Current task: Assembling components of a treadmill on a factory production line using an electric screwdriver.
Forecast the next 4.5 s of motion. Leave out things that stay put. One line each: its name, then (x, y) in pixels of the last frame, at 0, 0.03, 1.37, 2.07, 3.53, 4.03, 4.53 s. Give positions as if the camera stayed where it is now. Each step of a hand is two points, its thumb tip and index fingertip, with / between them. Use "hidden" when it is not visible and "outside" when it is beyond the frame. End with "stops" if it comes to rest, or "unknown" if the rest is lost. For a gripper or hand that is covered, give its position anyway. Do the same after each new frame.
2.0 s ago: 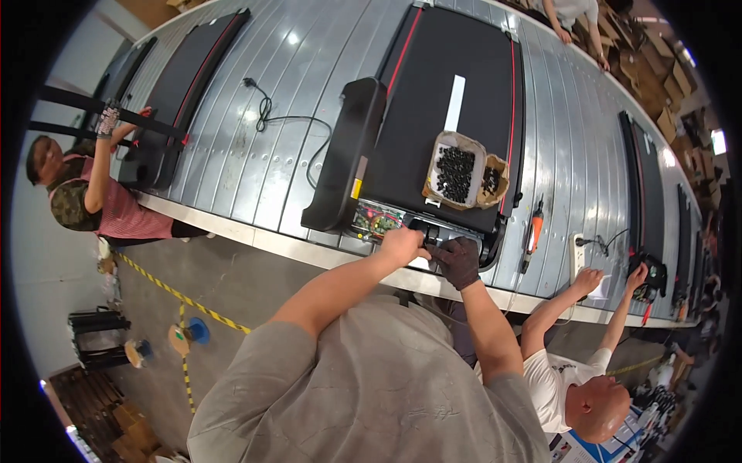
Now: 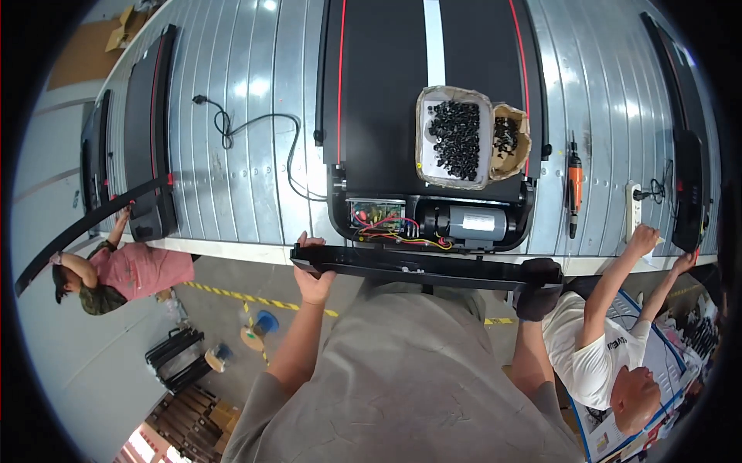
black plastic motor cover: (424, 269) (423, 268) (430, 226) (419, 217) (462, 223) (415, 225) (439, 232)
orange electric screwdriver: (574, 185) (574, 185) (574, 185) (574, 185) (574, 185) (574, 185) (556, 184)
left hand: (332, 267)/(308, 233) (334, 267)/(306, 234) (335, 183)/(310, 185) (339, 160)/(321, 170) (466, 254)/(494, 232) (461, 255)/(479, 233) (470, 205)/(471, 196)
right hand: (556, 273)/(545, 265) (554, 273)/(542, 265) (523, 212)/(538, 207) (514, 185)/(531, 191) (495, 257)/(527, 228) (499, 230)/(502, 227) (546, 203)/(561, 193)

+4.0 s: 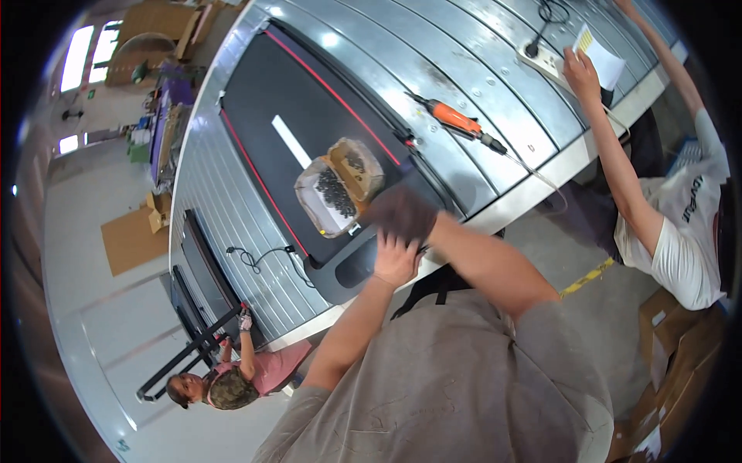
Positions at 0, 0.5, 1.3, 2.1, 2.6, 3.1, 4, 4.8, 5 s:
orange electric screwdriver: (456, 120) (458, 126) (483, 306) (374, 351) (331, 350) (294, 287) (307, 280) stops
left hand: (417, 255)/(416, 229) (361, 222)/(362, 214) (324, 192)/(324, 190) (329, 317)/(336, 319) (291, 327)/(295, 326) (310, 260)/(316, 258) (323, 259)/(330, 257) (345, 290)/(341, 264) (344, 287)/(340, 262)
right hand: (380, 226)/(385, 220) (469, 149)/(474, 127) (467, 315)/(474, 301) (376, 366)/(386, 349) (332, 363)/(338, 348) (282, 281)/(291, 277) (299, 272)/(308, 272) (293, 276)/(301, 272) (292, 275)/(300, 271)

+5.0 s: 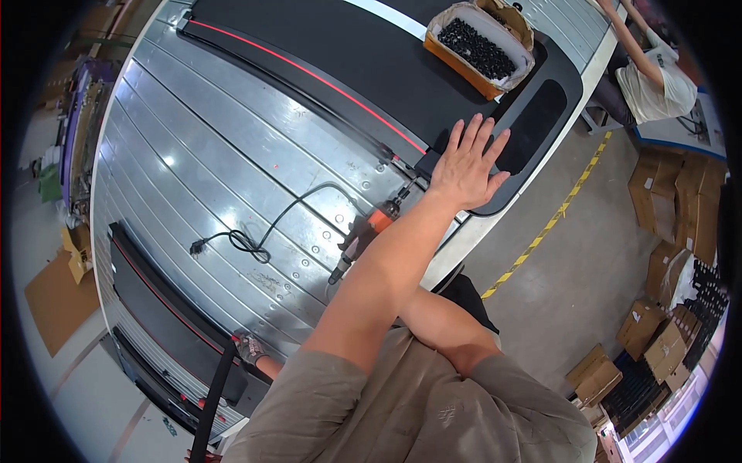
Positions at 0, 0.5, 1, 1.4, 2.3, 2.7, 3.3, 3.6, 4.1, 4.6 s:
orange electric screwdriver: (377, 222) (389, 268) (510, 281) (516, 264) (530, 264) (545, 258) (509, 236) (506, 234) (508, 235) (511, 230)
left hand: (505, 175)/(505, 131) (475, 71)/(477, 66) (452, 59)/(449, 58) (492, 155)/(490, 151) (498, 211)/(499, 218) (515, 216)/(515, 219) (473, 195)/(476, 193) (469, 195)/(473, 195) (517, 170)/(524, 146) (519, 179)/(528, 156)
right hand: (339, 232)/(349, 222) (365, 270)/(376, 266) (481, 280)/(499, 275) (499, 277)/(520, 260) (530, 287)/(534, 260) (547, 282)/(547, 254) (512, 258)/(508, 236) (512, 256)/(506, 233) (516, 254)/(509, 236) (516, 248)/(513, 230)

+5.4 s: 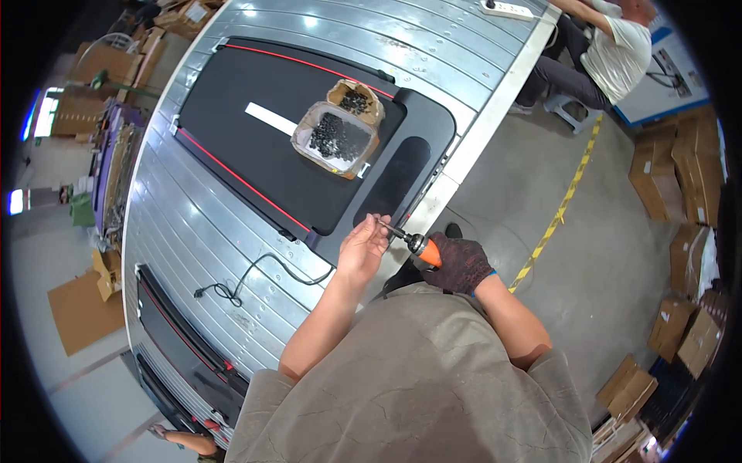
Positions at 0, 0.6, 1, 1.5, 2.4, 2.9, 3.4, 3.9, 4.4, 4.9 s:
orange electric screwdriver: (427, 250) (479, 234) (468, 199) (465, 201) (461, 199) (498, 177) (471, 131) (465, 93) (457, 74) (432, 93)
left hand: (369, 216)/(378, 218) (424, 210)/(428, 209) (428, 176)/(432, 174) (432, 182)/(424, 177) (421, 183)/(419, 142) (325, 157)/(325, 156) (338, 137)/(339, 139) (406, 113)/(411, 112) (419, 106)/(420, 104) (416, 121)/(407, 129)
right hand: (429, 274)/(436, 248) (484, 256)/(478, 232) (474, 220)/(473, 204) (469, 217)/(468, 204) (462, 215)/(464, 203) (496, 196)/(503, 174) (476, 150)/(474, 126) (486, 100)/(467, 88) (477, 72)/(459, 77) (448, 88)/(434, 91)

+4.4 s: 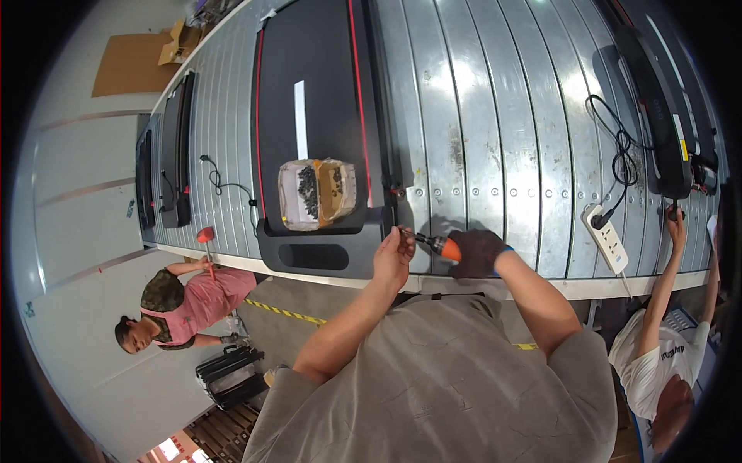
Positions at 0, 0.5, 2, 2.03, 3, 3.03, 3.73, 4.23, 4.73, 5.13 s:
orange electric screwdriver: (448, 249) (430, 225) (528, 287) (528, 292) (561, 353) (566, 357) (600, 382) (624, 359) (637, 356) (666, 311)
two-compartment cardboard screw box: (317, 193) (317, 193) (324, 182) (318, 181) (470, 220) (479, 229) (683, 203) hidden hidden (697, 169)
left hand: (394, 231)/(400, 228) (392, 230)/(389, 221) (311, 216)/(305, 213) (301, 215)/(298, 211) (511, 231)/(515, 226) (513, 237)/(518, 231) (651, 218)/(650, 195) (685, 117)/(676, 99) (694, 119)/(675, 94) (597, 239)/(599, 232)
right hand: (455, 272)/(452, 249) (441, 240)/(438, 224) (515, 304)/(531, 282) (517, 312)/(535, 290) (552, 369)/(565, 355) (557, 370)/(569, 355) (591, 384)/(603, 380) (615, 363)/(626, 359) (630, 358)/(638, 354) (661, 318)/(668, 309)

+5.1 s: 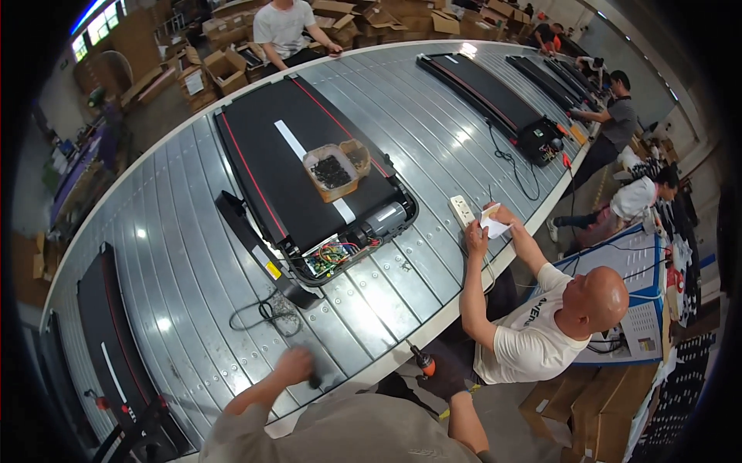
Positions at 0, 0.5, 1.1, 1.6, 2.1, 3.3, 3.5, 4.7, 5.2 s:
black plastic motor cover: (257, 249) (257, 249) (257, 249) (257, 249) (257, 249) (257, 249) (257, 249) (280, 318) (284, 318)
orange electric screwdriver: (425, 365) (439, 260) (446, 235) stops
black treadmill base with red stripes: (307, 168) (307, 168) (308, 163) (319, 211) (330, 232) stops
black power cord with plug: (267, 313) (209, 343) stops
red and yellow motor wires: (348, 248) (348, 248) (348, 248) (348, 248) (406, 329) (405, 325) (402, 322) (355, 350) (342, 351)
left hand: (308, 369)/(307, 363) (324, 322)/(324, 321) (307, 286)/(308, 286) (318, 347)/(319, 346) (400, 338)/(388, 327) (402, 333)/(393, 334) (394, 332)/(385, 334) (327, 370)/(338, 370) (291, 383)/(297, 366)
right hand: (418, 377)/(426, 361) (430, 275)/(445, 265) (404, 217)/(408, 217) (426, 270)/(429, 269) (408, 329)/(407, 321) (409, 323)/(397, 322) (406, 328)/(397, 322) (373, 345)/(360, 327) (349, 346)/(352, 345)

